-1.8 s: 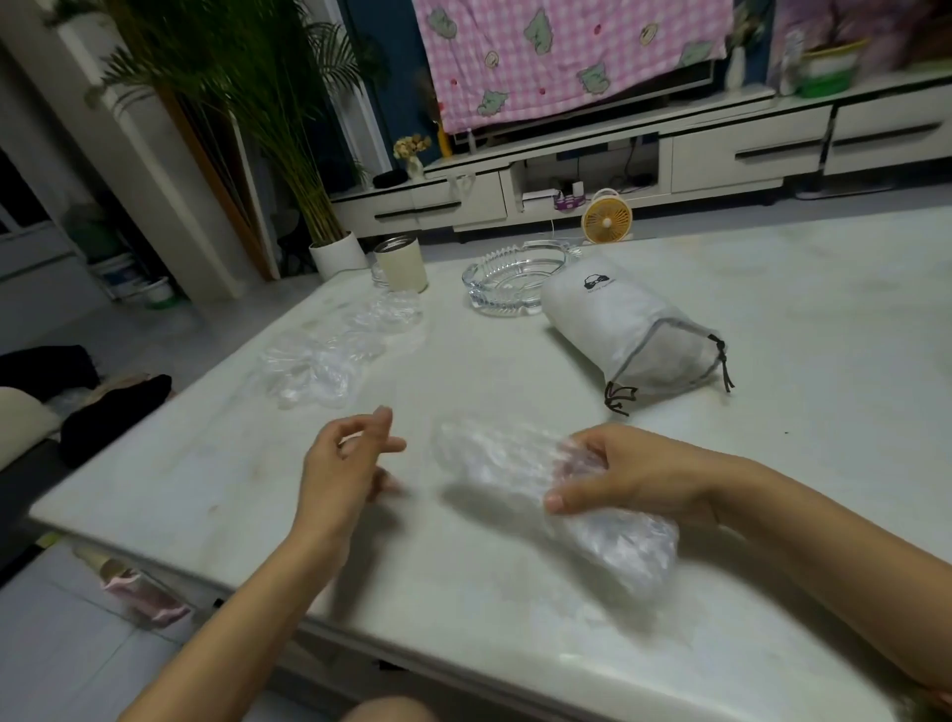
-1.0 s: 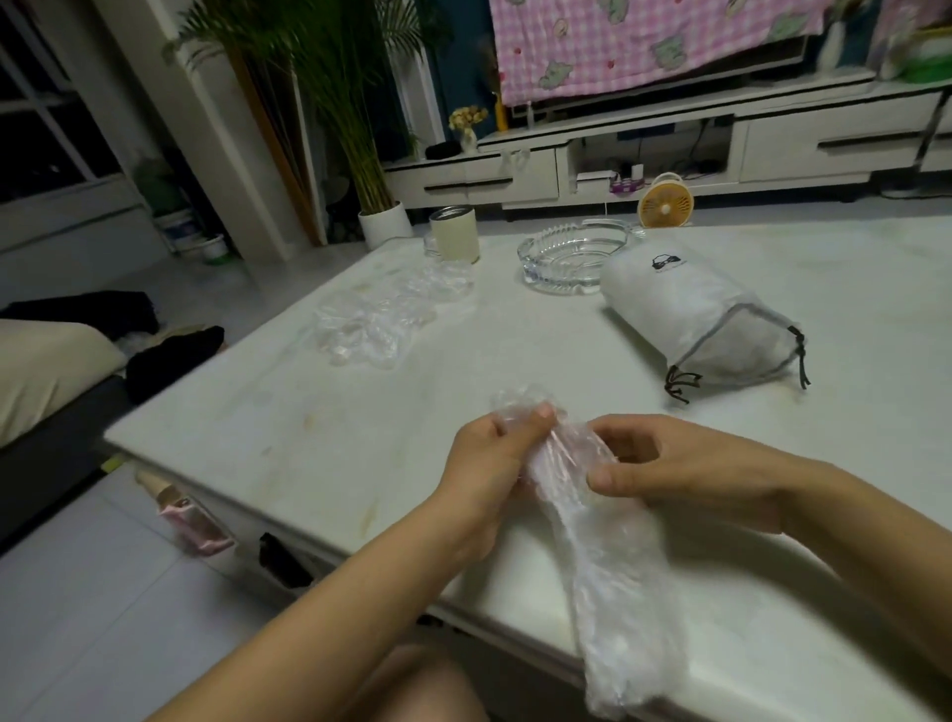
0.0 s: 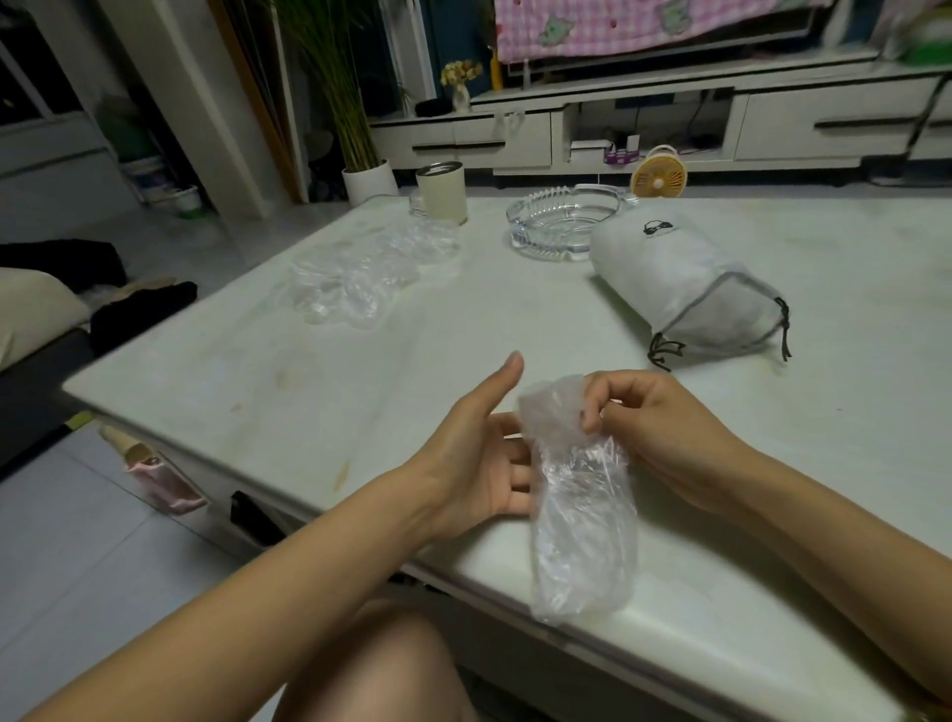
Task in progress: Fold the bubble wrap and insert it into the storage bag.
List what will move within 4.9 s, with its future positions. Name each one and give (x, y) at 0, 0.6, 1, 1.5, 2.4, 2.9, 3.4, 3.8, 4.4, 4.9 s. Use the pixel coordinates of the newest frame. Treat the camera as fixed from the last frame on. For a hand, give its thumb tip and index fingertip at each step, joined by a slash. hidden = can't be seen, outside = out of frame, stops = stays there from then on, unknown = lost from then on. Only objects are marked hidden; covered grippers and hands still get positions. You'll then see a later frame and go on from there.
clear bubble wrap: (577, 499) (558, 488) (523, 461) (539, 440) (556, 438) (550, 445) (558, 445) (557, 446) (611, 377) (636, 344)
left hand: (540, 368)/(581, 429) (566, 427)/(572, 433) (530, 435)/(546, 419) (549, 397)/(563, 416) (542, 436)/(544, 422) (552, 412)/(535, 431) (557, 430)/(538, 415) (546, 397)/(557, 408) (619, 354)/(606, 356) (627, 363)/(625, 357)
right hand: (594, 429)/(587, 436) (555, 432)/(559, 413) (554, 469)/(502, 419) (539, 450)/(561, 476) (569, 451)/(556, 423) (603, 454)/(592, 470) (548, 455)/(534, 427) (547, 458)/(537, 455) (603, 364)/(581, 372) (638, 349)/(645, 342)

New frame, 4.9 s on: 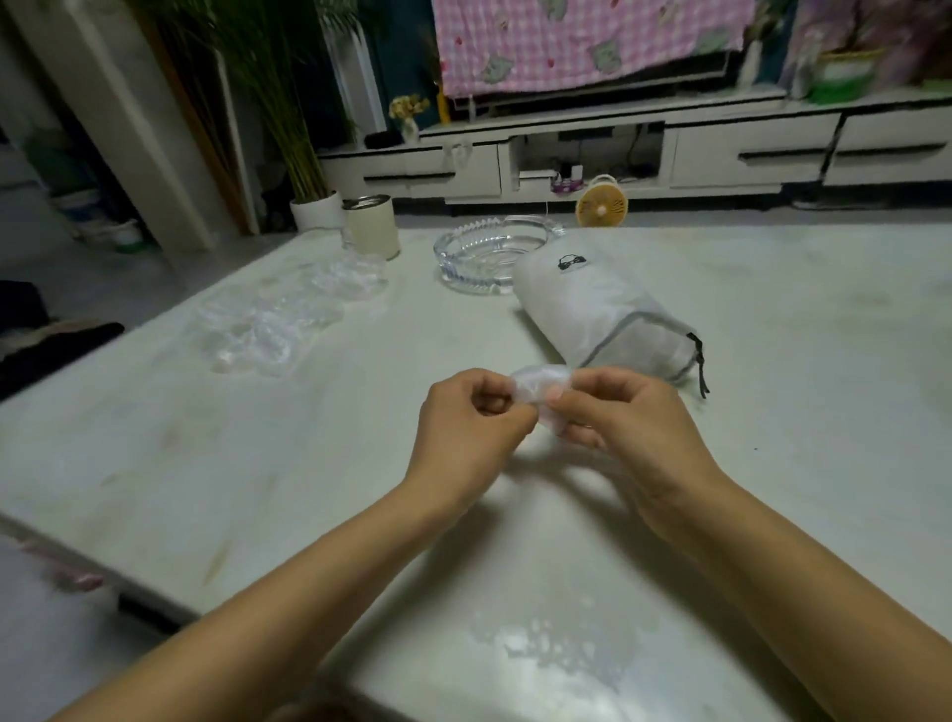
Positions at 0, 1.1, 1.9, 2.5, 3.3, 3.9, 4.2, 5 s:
clear bubble wrap: (265, 344) (265, 344) (265, 344) (265, 344) (490, 447) (490, 433) (502, 487) (490, 477)
white drawstring storage bag: (602, 313) (644, 304) (652, 297) (656, 313) stops
left hand: (534, 410)/(528, 406) (690, 315)/(704, 273) (686, 345)/(687, 304) (338, 363)/(282, 324) (463, 421)/(447, 405) (463, 503)/(482, 496) (466, 469)/(459, 461) (467, 507)/(444, 418)
right hand: (542, 395)/(548, 388) (700, 314)/(740, 304) (752, 358)/(738, 337) (554, 411)/(515, 379) (529, 434)/(523, 372) (540, 475)/(533, 474) (549, 437)/(535, 459) (508, 436)/(520, 411)

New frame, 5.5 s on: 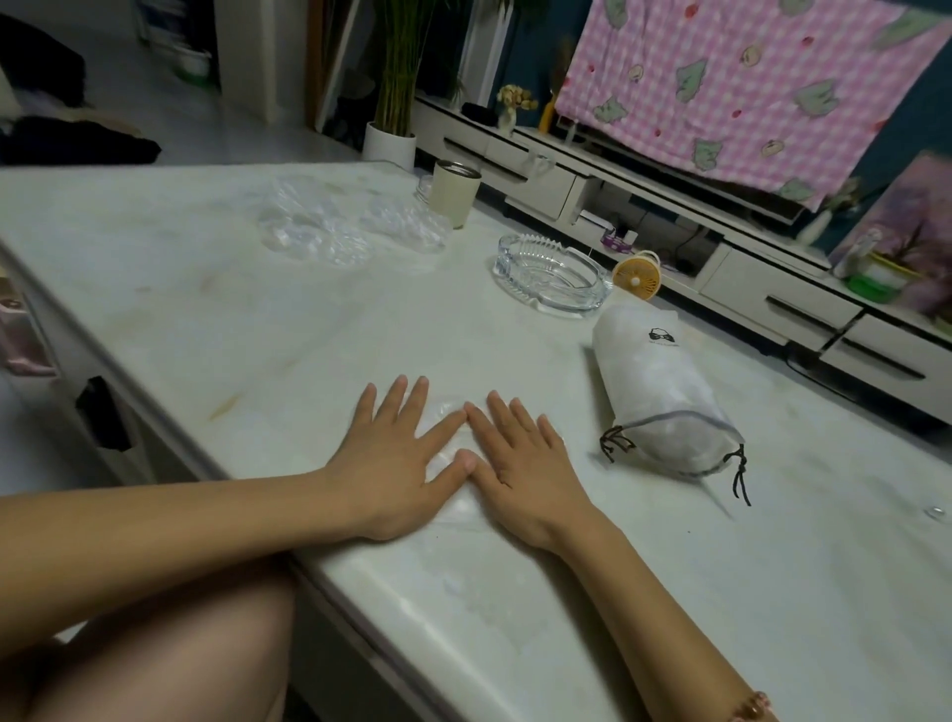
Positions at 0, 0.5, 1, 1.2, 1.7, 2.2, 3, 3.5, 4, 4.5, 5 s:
clear bubble wrap: (455, 464) (465, 456) (466, 431) (464, 430) (459, 426) (471, 433) (457, 490) (442, 498) (428, 502) (425, 479) (432, 479)
left hand: (471, 460)/(469, 392) (498, 494)/(477, 425) (453, 425)/(436, 442) (444, 522)/(447, 431) (416, 374)/(389, 415) (432, 374)/(402, 383) (394, 310)/(371, 326) (455, 412)/(445, 424) (464, 414)/(482, 435) (442, 407)/(430, 420) (416, 432)/(451, 433)
right hand: (463, 456)/(464, 400) (482, 441)/(492, 397) (489, 489)/(493, 439) (512, 441)/(511, 457) (516, 403)/(529, 451) (544, 410)/(565, 426) (440, 432)/(463, 451) (440, 415)/(430, 404) (472, 437)/(447, 429) (444, 426)/(442, 413) (450, 440)/(450, 433)

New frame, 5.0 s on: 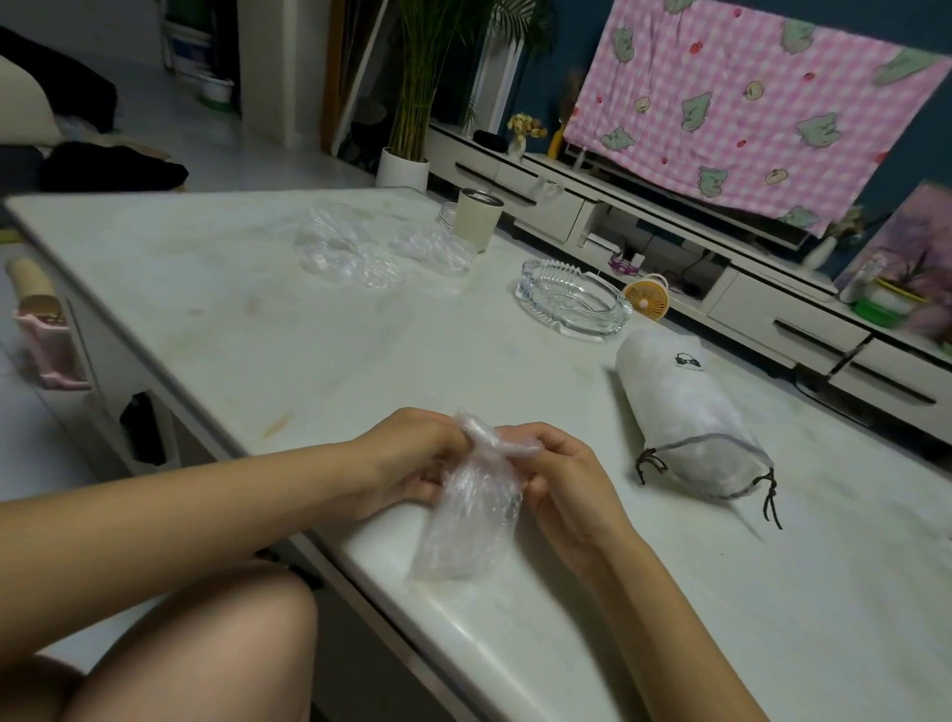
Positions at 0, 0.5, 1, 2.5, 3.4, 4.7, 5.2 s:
clear bubble wrap: (476, 499) (475, 493) (485, 475) (496, 457) (598, 445) (730, 497) hidden
white drawstring storage bag: (692, 412) (692, 412) (692, 412) (692, 412) (692, 412) (718, 409) (745, 448)
left hand: (460, 452)/(494, 454) (481, 449)/(486, 453) (487, 431)/(486, 432) (517, 441)/(531, 452) (567, 465)/(605, 450) (685, 439)/(700, 389) (753, 495)/(756, 464)
right hand: (494, 461)/(499, 454) (525, 466)/(515, 463) (489, 441)/(481, 430) (501, 464)/(498, 448) (617, 462)/(615, 442) (723, 494)/(750, 496) (758, 506)/(800, 484)

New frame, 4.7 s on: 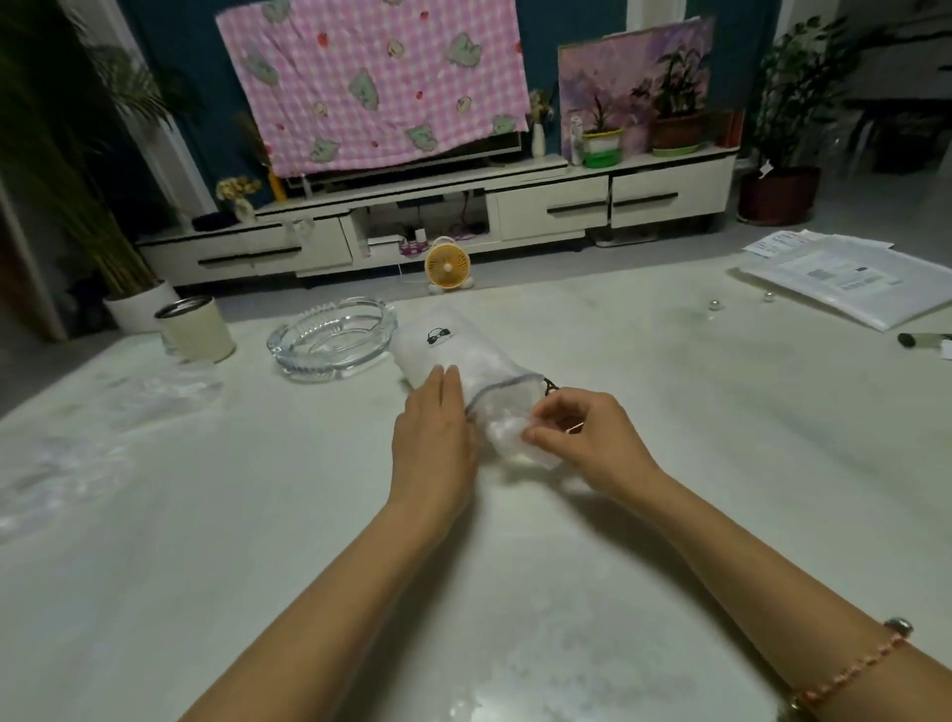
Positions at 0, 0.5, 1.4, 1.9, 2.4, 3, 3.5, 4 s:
clear bubble wrap: (52, 479) (52, 479) (52, 479) (34, 489) (73, 660) (144, 675) (145, 640) (118, 555)
white drawstring storage bag: (464, 369) (487, 396) (423, 407) stops
left hand: (463, 410)/(446, 359) (514, 434)/(516, 394) (4, 604)/outside outside outside (95, 577)/(76, 553) (57, 599)/(73, 551) outside
right hand: (519, 432)/(529, 423) (547, 420)/(552, 386) (107, 591)/(102, 538) outside/(22, 525) (164, 648)/(115, 695) (126, 579)/(149, 584) (118, 577)/(122, 561) (184, 542)/(158, 557)

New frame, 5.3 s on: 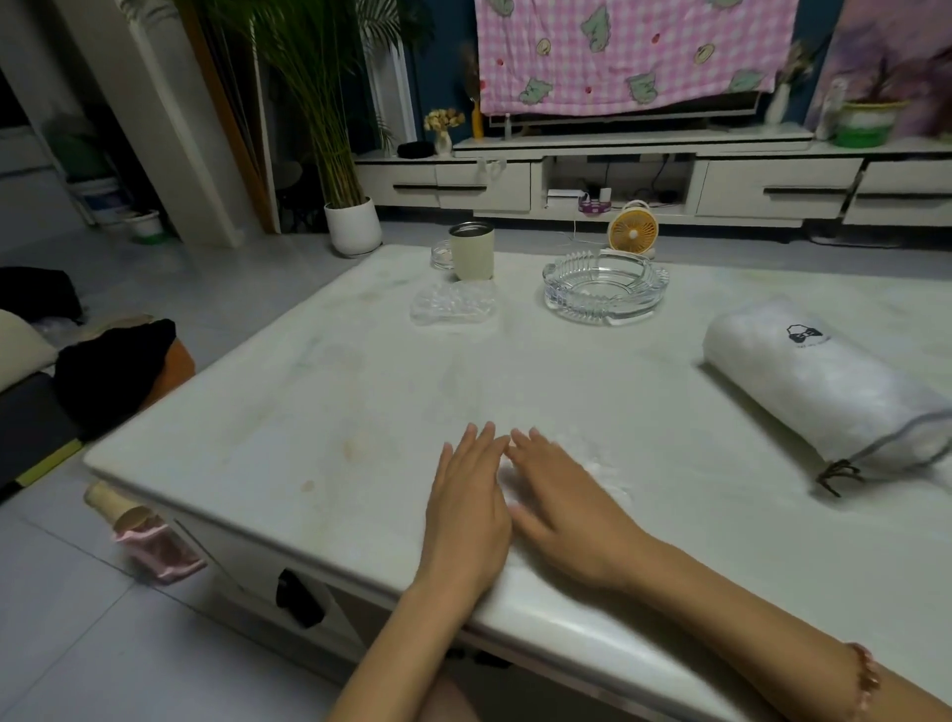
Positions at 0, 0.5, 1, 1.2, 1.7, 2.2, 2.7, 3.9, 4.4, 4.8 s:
clear bubble wrap: (550, 484) (522, 496) (536, 495) (531, 471) (516, 462) (514, 469) (552, 514) (559, 527) (536, 539) (516, 527)
left hand: (487, 457)/(504, 415) (548, 496)/(513, 433) (523, 483)/(523, 487) (546, 538)/(521, 470) (473, 431)/(446, 477) (462, 451)/(420, 466) (525, 469)/(474, 477) (515, 457)/(510, 455) (515, 472)/(527, 469) (500, 454)/(495, 471)
right hand: (503, 491)/(503, 431) (531, 482)/(521, 432) (574, 532)/(573, 505) (573, 463)/(581, 474) (551, 416)/(587, 454) (570, 407)/(599, 416) (501, 479)/(488, 471) (518, 468)/(503, 457) (538, 467)/(529, 474) (507, 465)/(504, 462)

